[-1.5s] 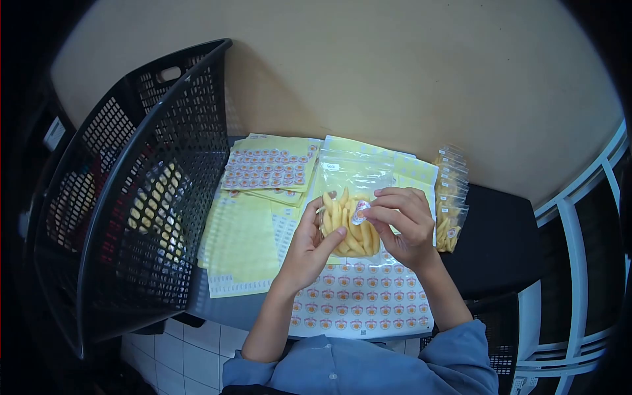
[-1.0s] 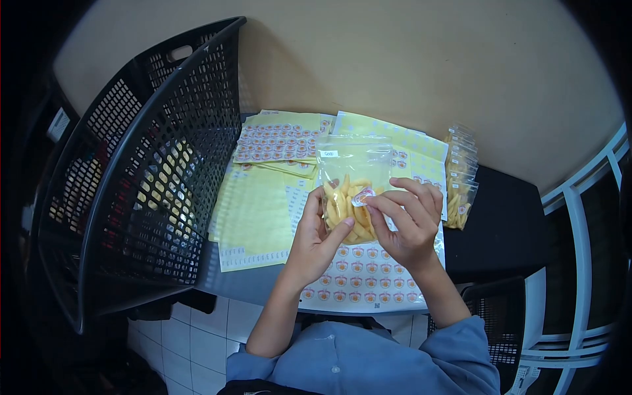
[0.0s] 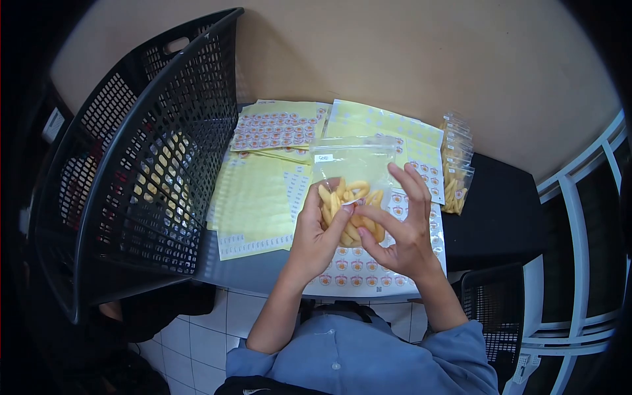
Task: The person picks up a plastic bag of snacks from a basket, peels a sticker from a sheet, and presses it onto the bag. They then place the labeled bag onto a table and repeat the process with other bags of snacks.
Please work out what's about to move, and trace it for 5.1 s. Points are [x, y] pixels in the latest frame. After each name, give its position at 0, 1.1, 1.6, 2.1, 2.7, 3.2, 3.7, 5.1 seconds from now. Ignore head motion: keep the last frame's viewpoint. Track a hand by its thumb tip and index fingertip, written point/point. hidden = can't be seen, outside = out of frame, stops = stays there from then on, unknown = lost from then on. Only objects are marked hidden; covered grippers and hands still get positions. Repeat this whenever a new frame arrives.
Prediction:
clear zip bag of yellow snack sticks: [353, 196] [433, 204] [479, 195] [465, 198] [457, 200] stops
round pink and orange logo sticker: [353, 202] [444, 213] [488, 201] [472, 201] [463, 202] stops
left hand: [350, 204]/[344, 184] [421, 201]/[421, 192] [462, 195]/[450, 172] [267, 265]/[252, 253] [270, 268]/[260, 259] [268, 276]/[252, 270] [178, 317]/[157, 318] [178, 316]/[171, 309]
right hand: [367, 227]/[364, 209] [435, 220]/[472, 183] [469, 218]/[476, 200] [464, 218]/[467, 207] [456, 218]/[469, 208] [478, 233]/[491, 222] [388, 116]/[381, 83] [176, 186]/[193, 161]

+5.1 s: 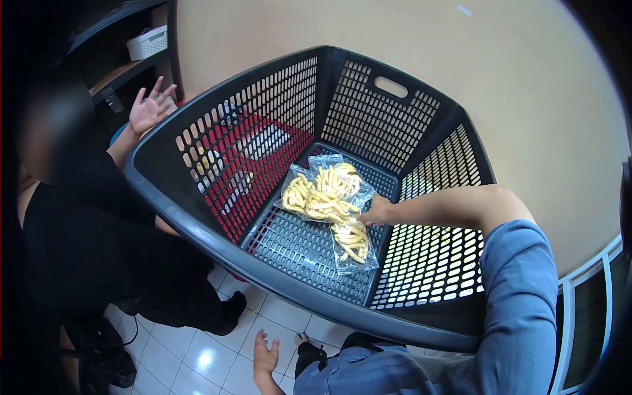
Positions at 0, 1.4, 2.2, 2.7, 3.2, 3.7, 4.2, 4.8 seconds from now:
clear zip bag of yellow snack sticks: [338, 210] [527, 234] [512, 271] [512, 275] [507, 277] stops
left hand: [277, 341]/[261, 331] [445, 344]/[443, 324] [513, 263]/[513, 259] [511, 267]/[513, 259] [505, 269]/[507, 251] [505, 270]/[506, 261] [503, 270]/[495, 240] [504, 272]/[499, 249]
right hand: [356, 220]/[372, 204] [544, 213]/[549, 199] [516, 262]/[520, 249] [516, 267]/[517, 262] [510, 269]/[510, 266] stops

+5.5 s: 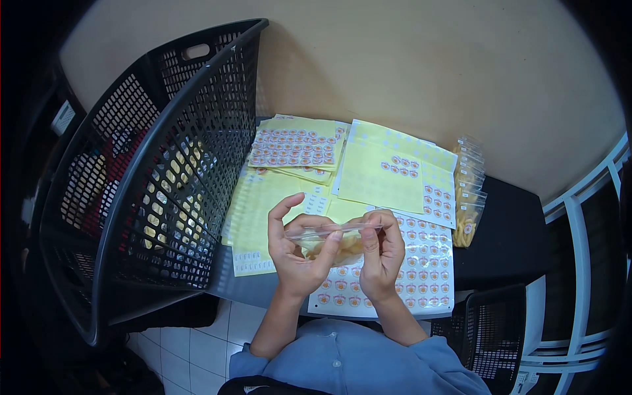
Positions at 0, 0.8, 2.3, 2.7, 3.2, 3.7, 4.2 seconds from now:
clear zip bag of yellow snack sticks: [339, 245] [340, 246] [319, 239] [314, 238] [306, 236] [288, 224] [230, 300]
right hand: [364, 228]/[363, 226] [362, 231]/[357, 229] [330, 226]/[334, 224] [326, 223]/[331, 223] [318, 224]/[325, 225] [296, 220]/[304, 226] [276, 254]/[271, 234]

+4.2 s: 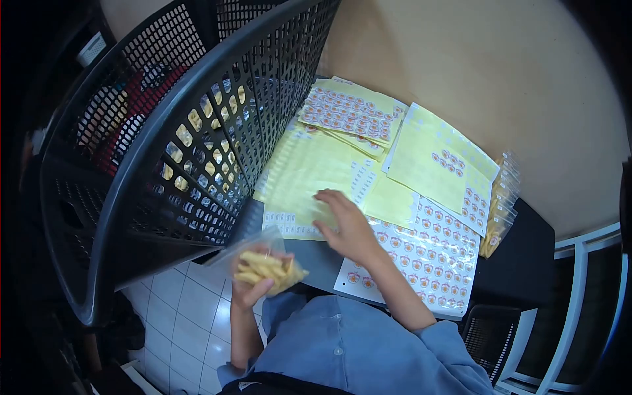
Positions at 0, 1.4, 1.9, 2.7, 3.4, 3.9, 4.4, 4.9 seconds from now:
clear zip bag of yellow snack sticks: [261, 265] [274, 258] [350, 226] [373, 224] [394, 237] [404, 250] [387, 176] [418, 157]
small white rectangular label: hidden [313, 198] [380, 196] [379, 204] [388, 206] hidden hidden hidden
left hand: [271, 284]/[262, 243] [276, 265]/[269, 242] [351, 230]/[335, 195] [383, 234]/[379, 188] [395, 245]/[389, 197] [400, 257]/[398, 212] [376, 157]/[395, 160] [414, 143]/[426, 150]
right hand: [319, 222]/[320, 199] [315, 203]/[321, 202] [384, 205]/[387, 187] [386, 208]/[404, 163] [403, 210]/[431, 172] [421, 228]/[444, 200] [447, 172]/[451, 163] [438, 161]/[440, 156]

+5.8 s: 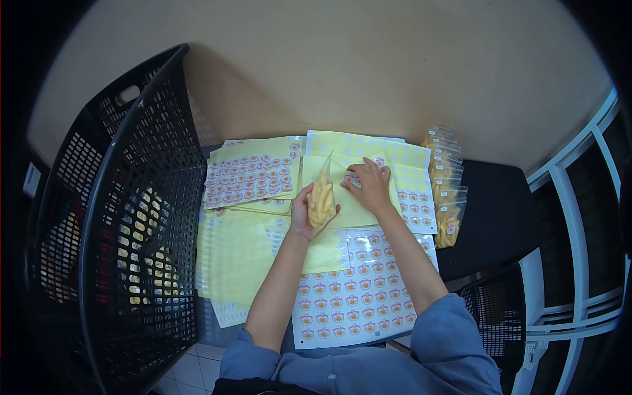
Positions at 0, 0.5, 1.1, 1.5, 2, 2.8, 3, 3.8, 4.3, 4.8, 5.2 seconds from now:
clear zip bag of yellow snack sticks: [322, 197] [328, 187] [326, 175] stops
left hand: [311, 184]/[328, 181] [317, 172]/[335, 172] [318, 164]/[336, 159] stops
right hand: [345, 185]/[351, 171] [349, 182]/[353, 173] [350, 180]/[354, 171] [350, 180]/[354, 172] [349, 179]/[353, 174] [352, 176]/[353, 173] stops

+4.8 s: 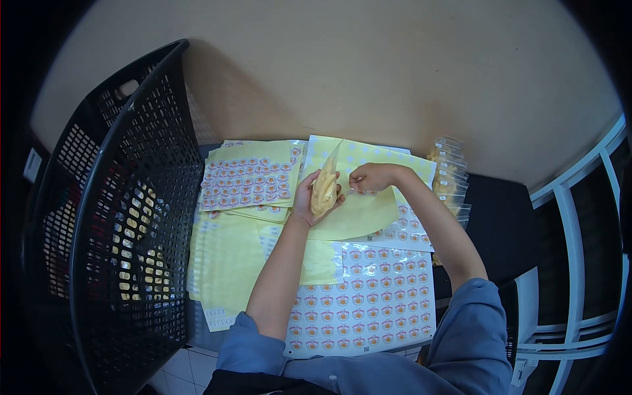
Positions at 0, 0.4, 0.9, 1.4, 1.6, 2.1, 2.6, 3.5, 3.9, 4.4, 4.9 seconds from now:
clear zip bag of yellow snack sticks: [325, 186] [325, 186] [345, 187] [361, 207] [352, 232] [307, 268] [300, 270] [315, 277] [322, 280] [357, 282] [382, 293]
small white rectangular label: hidden hidden hidden hidden hidden [283, 214] [270, 215] [287, 221] [289, 225] [333, 231] [359, 249]
round pink and orange logo sticker: [352, 187] [353, 186] [381, 153] [384, 208] [360, 237] [307, 284] [298, 288] [317, 289] [326, 285] [364, 281] [384, 294]
left hand: [318, 170]/[338, 173] [320, 170]/[338, 173] [337, 172]/[352, 176] [355, 212]/[350, 180] [344, 237]/[342, 200] [295, 283]/[290, 231] [291, 285]/[284, 235] [308, 293]/[302, 242] [315, 294]/[306, 240] [357, 293]/[346, 247] [380, 305]/[374, 268]
right hand: [359, 188]/[359, 191] [356, 188]/[359, 192] [388, 154]/[384, 158] [393, 212]/[396, 206] [374, 234]/[370, 225] [323, 278]/[310, 256] [317, 278]/[304, 261] [338, 291]/[332, 287] [338, 295]/[335, 282] [368, 298]/[367, 278] [394, 300]/[401, 274]

